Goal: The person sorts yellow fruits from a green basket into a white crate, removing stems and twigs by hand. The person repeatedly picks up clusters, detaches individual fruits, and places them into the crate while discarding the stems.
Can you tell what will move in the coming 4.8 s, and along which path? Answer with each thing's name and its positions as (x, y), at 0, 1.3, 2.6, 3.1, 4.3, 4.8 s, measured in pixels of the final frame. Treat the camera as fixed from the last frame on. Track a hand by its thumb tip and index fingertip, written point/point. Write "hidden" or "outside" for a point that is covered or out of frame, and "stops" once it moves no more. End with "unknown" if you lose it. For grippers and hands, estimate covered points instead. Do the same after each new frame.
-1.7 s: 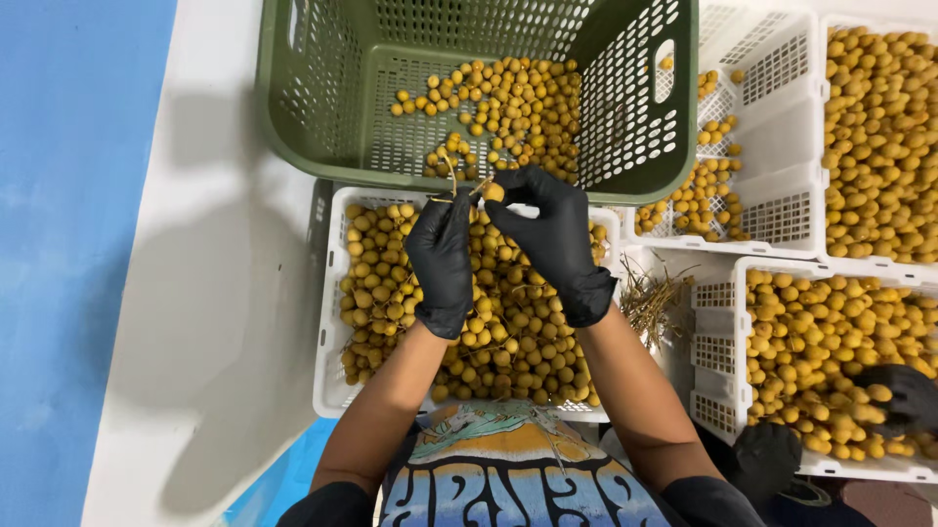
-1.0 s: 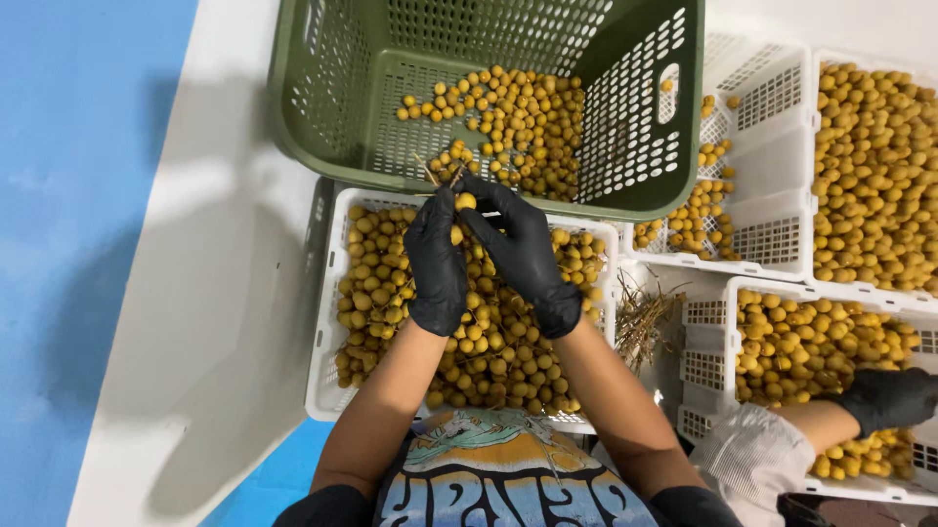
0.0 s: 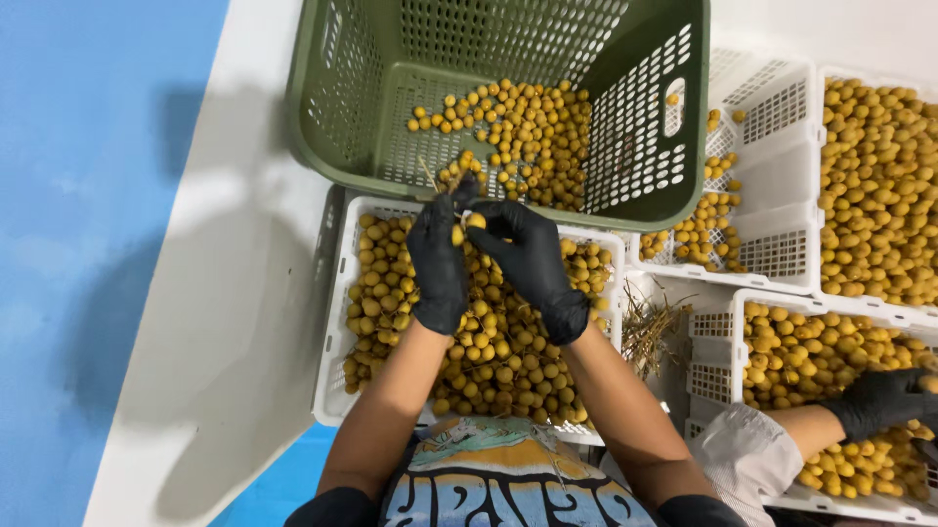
small longan cluster: hidden hidden hidden (509, 251) (455, 178) (449, 172)
left hand: (440, 198)/(465, 185) (458, 195)/(479, 194) (466, 284)/(464, 278) (492, 249)/(495, 239) (452, 192)/(451, 175) (452, 178)/(453, 168)
right hand: (472, 233)/(473, 212) (570, 172)/(588, 130) (511, 300)/(506, 275) (519, 263)/(509, 222) (473, 197)/(470, 173) (483, 150)/(474, 105)

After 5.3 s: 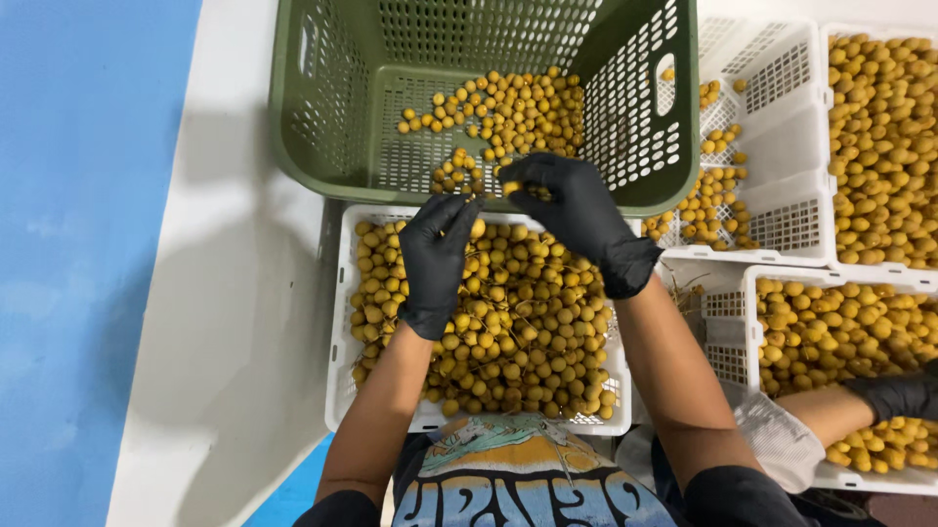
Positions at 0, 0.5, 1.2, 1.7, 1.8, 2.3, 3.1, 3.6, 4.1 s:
small longan cluster: (473, 215) (477, 208) (472, 206) (479, 204) (484, 205) (474, 196) hidden hidden hidden
left hand: (475, 211)/(473, 198) (469, 200)/(467, 185) (468, 197)/(467, 183) (465, 195)/(469, 186) (475, 199)/(476, 190) (486, 205)/(483, 185) (522, 356)/(529, 333) (479, 346)/(482, 316) (420, 350)/(422, 328)
right hand: (518, 193)/(507, 167) (485, 228)/(483, 196) (516, 171)/(522, 140) (488, 222)/(485, 198) (494, 221)/(489, 207) (553, 188)/(544, 157) (632, 305)/(634, 287) (516, 350)/(514, 322) (467, 368)/(460, 326)

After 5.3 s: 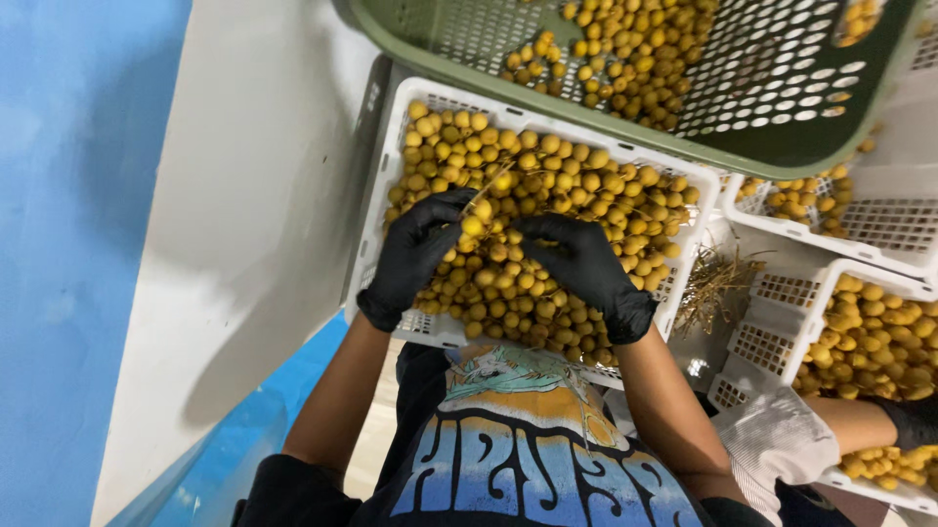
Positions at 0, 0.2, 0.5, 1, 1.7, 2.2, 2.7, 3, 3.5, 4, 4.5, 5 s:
thin twig with three longans: (481, 208) (540, 200) (554, 203) (569, 187) (509, 164) (527, 143) (510, 124) (524, 132) (509, 129) (585, 173) (719, 279) hidden
left hand: (460, 231)/(460, 223) (523, 234)/(521, 226) (528, 215)/(547, 202) (564, 201)/(562, 193) (490, 126)/(515, 117) (520, 154)/(523, 140) (499, 119)/(502, 101) (524, 136)/(525, 122) (500, 127)/(503, 111) (578, 207)/(577, 186) (450, 203)/(451, 189) (463, 218)/(460, 212)
right hand: (523, 251)/(515, 224) (563, 207)/(563, 161) (578, 204)/(574, 166) (577, 209)/(576, 176) (516, 184)/(521, 143) (537, 175)/(544, 139) (535, 159)/(540, 113) (532, 167)/(541, 132) (534, 175)/(532, 136) (585, 203)/(583, 187) (697, 289)/(723, 275) (528, 238)/(529, 213)

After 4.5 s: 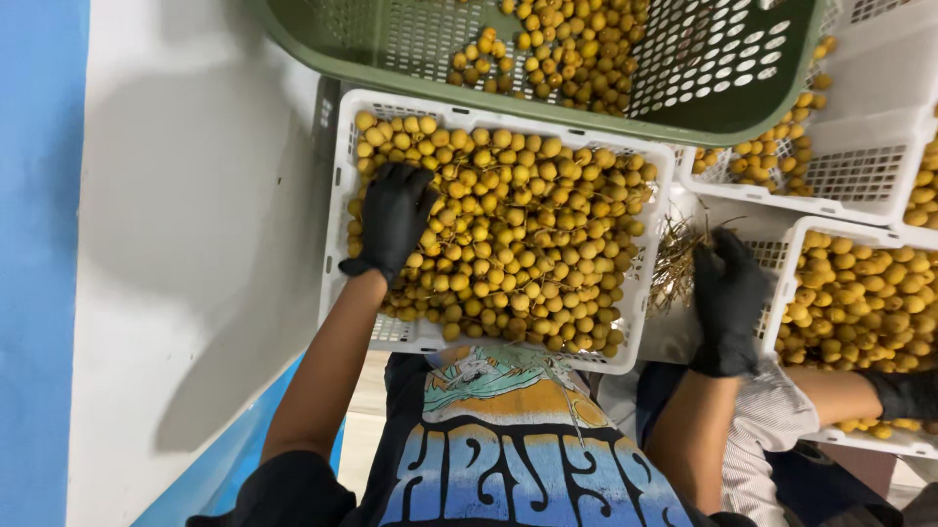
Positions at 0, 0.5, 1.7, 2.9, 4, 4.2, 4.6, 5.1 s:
long thick longan branch: hidden hidden hidden (619, 156) outside outside outside outside
left hand: (433, 191)/(431, 177) (448, 205)/(444, 200) (414, 220)/(406, 205) (597, 187)/(614, 161) outside outside outside outside
right hand: (695, 248)/(719, 230) (517, 216)/(515, 190) (484, 227)/(485, 220) (649, 126)/(661, 136) outside (607, 60)/outside (590, 68)/(577, 31) (652, 11)/outside

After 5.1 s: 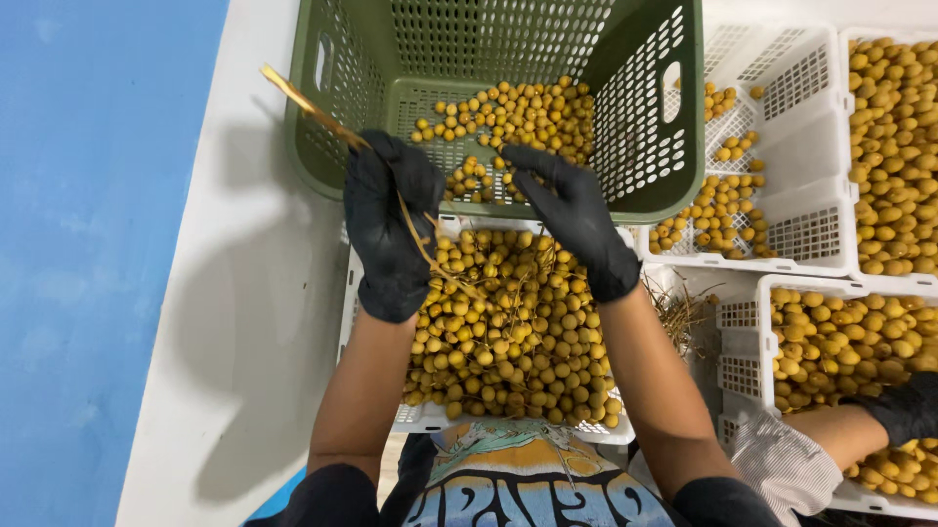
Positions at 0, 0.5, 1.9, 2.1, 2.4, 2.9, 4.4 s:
long thick longan branch: (384, 173) (610, 304) hidden hidden hidden hidden hidden
single longan with stem: hidden hidden (478, 62) (492, 116) (578, 214) hidden hidden
left hand: (366, 161)/(392, 164) (598, 309)/(596, 273) (446, 143)/(416, 96) (511, 133)/(496, 75) (583, 233)/(599, 201) (522, 177)/(509, 156) (486, 263)/(500, 281)
right hand: (516, 180)/(506, 155) (610, 337)/(606, 317) (493, 61)/(487, 49) (514, 115)/(513, 100) (609, 217)/(614, 204) (712, 337)/(717, 315) (520, 333)/(527, 312)

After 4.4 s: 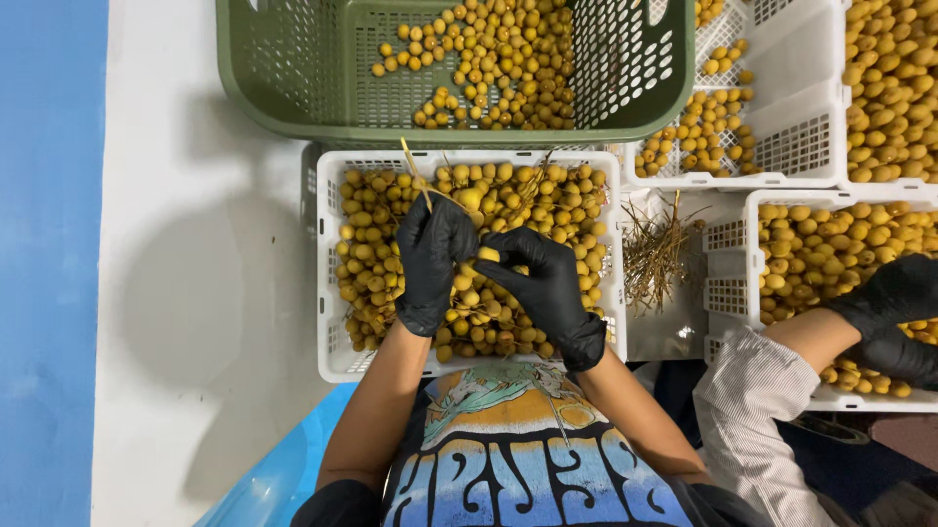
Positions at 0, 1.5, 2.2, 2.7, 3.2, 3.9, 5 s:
large forked longan cluster: (454, 227) (412, 246) (400, 257) (399, 279) (404, 268) (411, 245) (378, 265)
left hand: (443, 206)/(458, 222) (384, 207)/(401, 217) (345, 223)/(366, 235) (344, 248)/(370, 256) (332, 224)/(365, 240) (367, 206)/(393, 217) (311, 217)/(339, 231)
right hand: (483, 270)/(489, 249) (486, 113)/(499, 37) (479, 180)/(484, 158) (445, 270)/(421, 250) (452, 268)/(430, 242) (465, 213)/(471, 180) (437, 261)/(417, 251)

